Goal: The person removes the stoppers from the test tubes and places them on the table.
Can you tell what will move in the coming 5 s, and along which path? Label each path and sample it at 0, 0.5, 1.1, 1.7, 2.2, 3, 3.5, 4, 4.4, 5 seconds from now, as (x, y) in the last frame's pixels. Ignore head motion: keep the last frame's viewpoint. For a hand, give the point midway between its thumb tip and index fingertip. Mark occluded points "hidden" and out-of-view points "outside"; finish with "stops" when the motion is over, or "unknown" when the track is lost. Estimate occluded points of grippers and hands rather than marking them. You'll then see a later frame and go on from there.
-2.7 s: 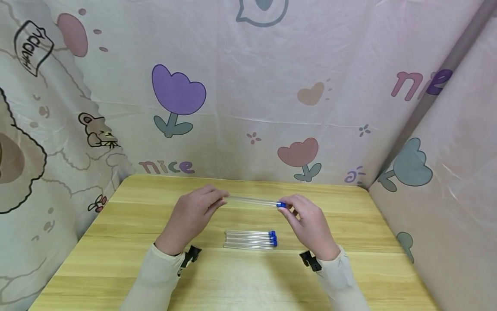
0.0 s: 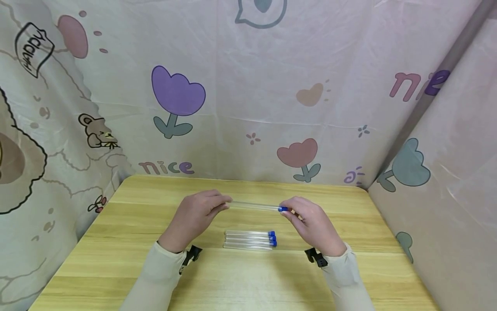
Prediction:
clear test tube: (254, 206) (254, 206) (253, 206) (253, 206) (253, 205) (251, 206) (251, 212) (250, 222) stops
blue stopper: (283, 209) (285, 208) (283, 209) (283, 210) (284, 208) (290, 201) (289, 203) (288, 204) stops
left hand: (224, 207) (224, 209) (224, 206) (223, 206) (223, 207) (223, 207) (227, 214) (229, 221) (229, 224) (226, 227)

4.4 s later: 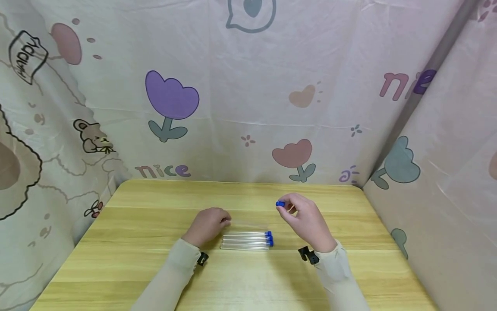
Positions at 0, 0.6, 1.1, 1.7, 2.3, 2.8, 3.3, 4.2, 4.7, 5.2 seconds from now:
blue stopper: (280, 204) (279, 205) (278, 205) (280, 202) (284, 201) (290, 211) (289, 217) stops
left hand: (225, 225) (222, 228) (221, 228) (218, 203) (215, 207) (214, 213) (214, 214) (219, 217) (220, 229) (217, 236)
right hand: (273, 209) (271, 210) (271, 211) (274, 207) (277, 205) (284, 215) (285, 222) (272, 205) (269, 217) (269, 220)

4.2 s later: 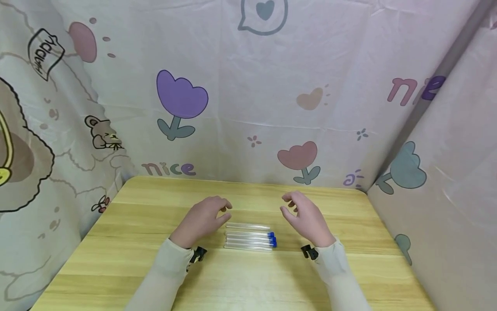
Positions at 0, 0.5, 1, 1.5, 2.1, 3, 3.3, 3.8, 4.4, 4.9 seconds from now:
clear test tube: (248, 233) (248, 233) (247, 230) (247, 231) (250, 227) (253, 205) stops
blue stopper: (271, 234) (271, 234) (271, 231) (271, 232) (273, 229) (282, 207) stops
left hand: (225, 215) (225, 228) (222, 235) (220, 237) (223, 228) (224, 207) (222, 205) stops
right hand: (277, 206) (274, 218) (273, 220) (273, 222) (273, 220) (272, 210) (272, 204) (274, 207) (275, 205) (274, 208)

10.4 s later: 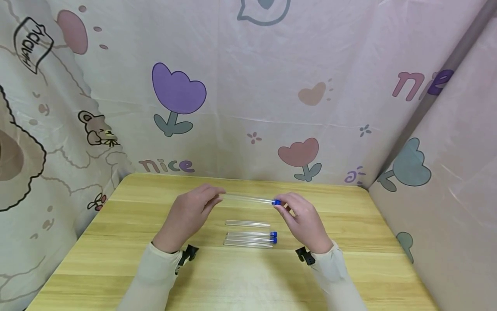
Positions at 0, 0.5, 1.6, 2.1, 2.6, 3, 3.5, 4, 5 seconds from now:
clear test tube: (248, 199) (249, 198) (250, 199) (250, 199) (249, 202) (249, 215) (250, 222) (249, 223) (248, 227)
left hand: (217, 199) (218, 200) (218, 198) (218, 198) (220, 201) (226, 211) (232, 220) (230, 222) (223, 228)
right hand: (269, 208) (271, 206) (272, 208) (275, 206) (279, 202) (279, 203) (278, 204) stops

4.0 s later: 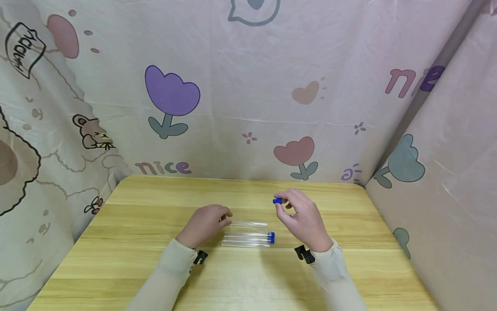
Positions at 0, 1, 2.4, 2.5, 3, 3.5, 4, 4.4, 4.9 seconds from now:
blue stopper: (277, 200) (275, 200) (272, 202) (275, 204) (297, 217) (295, 231) stops
right hand: (272, 204) (269, 204) (267, 205) (269, 205) (291, 222) (290, 235) (287, 235) (286, 233) (294, 210)

